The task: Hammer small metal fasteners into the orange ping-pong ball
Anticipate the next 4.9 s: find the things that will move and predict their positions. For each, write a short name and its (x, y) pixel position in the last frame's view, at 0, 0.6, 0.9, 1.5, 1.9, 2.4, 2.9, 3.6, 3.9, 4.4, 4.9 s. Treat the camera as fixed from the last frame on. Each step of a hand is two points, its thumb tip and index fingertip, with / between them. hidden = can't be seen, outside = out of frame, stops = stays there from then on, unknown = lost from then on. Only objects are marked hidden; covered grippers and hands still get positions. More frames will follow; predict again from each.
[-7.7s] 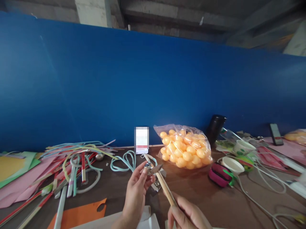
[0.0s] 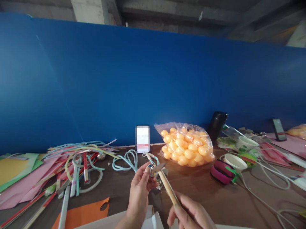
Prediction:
small hammer with wooden handle: (168, 188) (169, 189) (168, 190) (174, 185) (169, 189) (169, 189) (169, 189) (192, 185) (197, 193) (195, 186) (192, 180)
right hand: (174, 202)/(163, 196) (174, 203)/(163, 195) (173, 204)/(162, 196) (178, 198)/(166, 190) (174, 201)/(165, 198) (174, 202)/(165, 203) (174, 202)/(166, 203) (196, 195)/(190, 183) (208, 207)/(199, 194) (165, 179)/(164, 183) (161, 180)/(156, 179)

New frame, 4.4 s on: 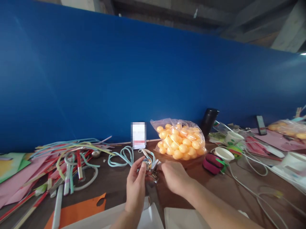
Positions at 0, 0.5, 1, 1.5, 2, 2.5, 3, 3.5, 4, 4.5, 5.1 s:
small hammer with wooden handle: (189, 176) (187, 169) stops
small metal thumbtack: hidden hidden (153, 173) (154, 167) (153, 165) hidden hidden hidden hidden (152, 163) (149, 165)
right hand: (161, 173)/(160, 176) (157, 174)/(152, 173) (154, 174)/(154, 173) (155, 167)/(152, 166) (155, 165)/(152, 164) (160, 161)/(156, 156) (161, 151)/(159, 155) (159, 156)/(155, 157) (158, 156)/(155, 158) (152, 162)/(151, 163) (150, 165)/(151, 165)

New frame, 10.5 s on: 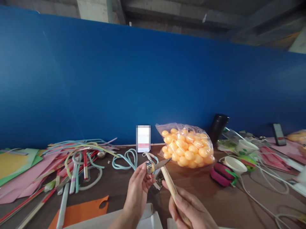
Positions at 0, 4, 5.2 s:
small hammer with wooden handle: (171, 184) (182, 177) (180, 196)
ping-pong ball studded with metal tacks: (150, 167) (157, 173) (155, 169)
left hand: (146, 166)/(149, 163) (156, 177)/(154, 166) (154, 170)/(155, 167)
right hand: (174, 193)/(163, 186) (179, 186)/(175, 185) (180, 200)/(176, 213)

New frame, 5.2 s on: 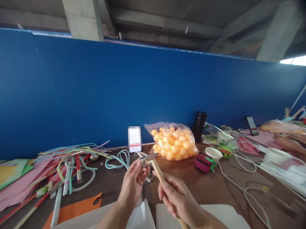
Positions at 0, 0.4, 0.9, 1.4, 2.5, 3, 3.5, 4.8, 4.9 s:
right hand: (162, 181)/(160, 193) (161, 180)/(158, 195) (161, 179)/(154, 178) (161, 180)/(153, 179) (160, 181)/(158, 193) (160, 179)/(155, 188) (164, 179)/(156, 177) (163, 179)/(160, 191) (163, 179)/(159, 190)

